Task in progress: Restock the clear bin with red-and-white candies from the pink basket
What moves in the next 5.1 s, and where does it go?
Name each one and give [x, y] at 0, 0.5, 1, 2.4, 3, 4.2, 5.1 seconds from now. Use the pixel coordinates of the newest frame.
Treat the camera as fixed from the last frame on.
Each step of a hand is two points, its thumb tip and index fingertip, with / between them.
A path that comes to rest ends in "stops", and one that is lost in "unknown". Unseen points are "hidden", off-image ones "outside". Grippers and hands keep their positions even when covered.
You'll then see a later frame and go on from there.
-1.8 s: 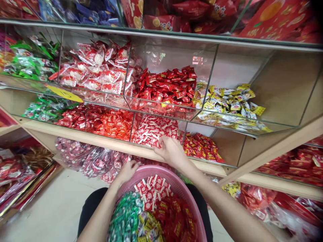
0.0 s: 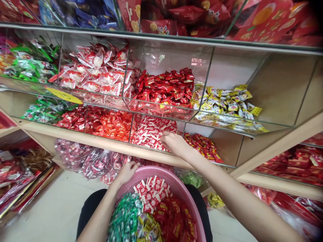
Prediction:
right hand: [165, 141]/[165, 145] [156, 180]/[155, 183] [160, 187]/[158, 188] unknown

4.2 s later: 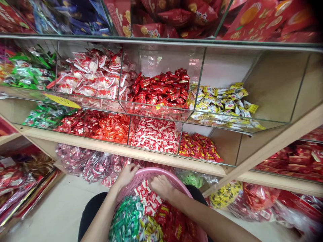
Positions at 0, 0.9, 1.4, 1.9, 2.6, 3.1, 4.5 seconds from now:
handful of red-and-white candies: hidden [162, 137] [150, 154] [149, 184] hidden hidden hidden
right hand: [153, 184]/[151, 183] [165, 140]/[161, 140] [153, 154]/[152, 156] [151, 186]/[150, 188] [152, 184]/[151, 185] [163, 145]/[164, 143] [140, 185]/[141, 185]

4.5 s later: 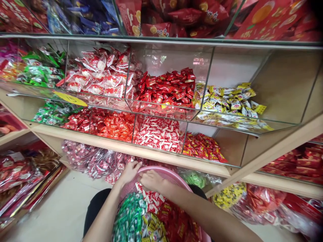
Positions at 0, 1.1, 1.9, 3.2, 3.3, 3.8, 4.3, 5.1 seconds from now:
pink plastic basket of candies: [159, 212] [160, 210] [160, 213] [161, 209] [160, 208] [159, 204] [160, 205] [161, 211]
right hand: [143, 183]/[144, 182] [170, 135]/[168, 132] [160, 143]/[159, 136] [152, 154]/[150, 151] [154, 138]/[153, 135] [157, 133]/[154, 128] [157, 135]/[155, 128] [160, 129]/[160, 120]

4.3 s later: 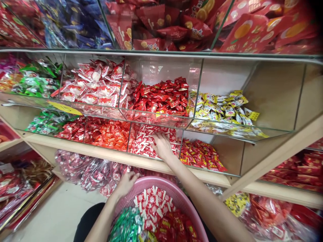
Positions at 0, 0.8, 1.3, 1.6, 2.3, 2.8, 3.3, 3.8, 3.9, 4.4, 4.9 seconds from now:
pink plastic basket of candies: [157, 221] [158, 229] [158, 230] [158, 229] [157, 225] [158, 228] [158, 230] [158, 231] [158, 231] [158, 228] [158, 224]
right hand: [154, 143]/[151, 136] [156, 137]/[156, 128] [150, 192]/[146, 171] [155, 189]/[148, 174] [150, 148]/[152, 147] [153, 152]/[156, 150] [150, 147]/[152, 143] [147, 195]/[150, 190] [147, 196]/[150, 193] [137, 188]/[140, 183] [146, 141]/[151, 149]

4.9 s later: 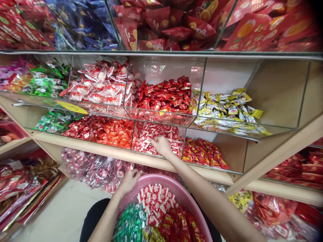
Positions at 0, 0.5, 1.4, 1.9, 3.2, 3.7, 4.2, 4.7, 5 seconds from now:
pink plastic basket of candies: [161, 219] [161, 221] [162, 227] [162, 227] [161, 225] [161, 226] [162, 227] [162, 225] [161, 221]
handful of red-and-white candies: hidden hidden hidden hidden [148, 143] [144, 158] [148, 205] hidden hidden
right hand: [149, 139]/[154, 147] [154, 139]/[153, 142] [161, 204]/[161, 207] [156, 215]/[164, 217] [146, 144]/[149, 142] [144, 162]/[147, 161] [147, 210]/[150, 205] [142, 191]/[148, 190] [148, 148]/[149, 148]

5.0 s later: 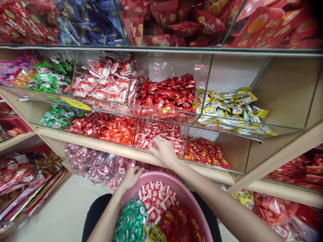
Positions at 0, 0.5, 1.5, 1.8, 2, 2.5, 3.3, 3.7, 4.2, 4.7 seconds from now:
right hand: [150, 146]/[151, 145] [142, 141]/[143, 138] [153, 198]/[152, 197] [150, 198]/[149, 198] [151, 197]/[151, 196] [149, 193]/[150, 192] [146, 146]/[147, 140] [148, 140]/[149, 136] [153, 188]/[151, 184] [155, 194]/[153, 194]

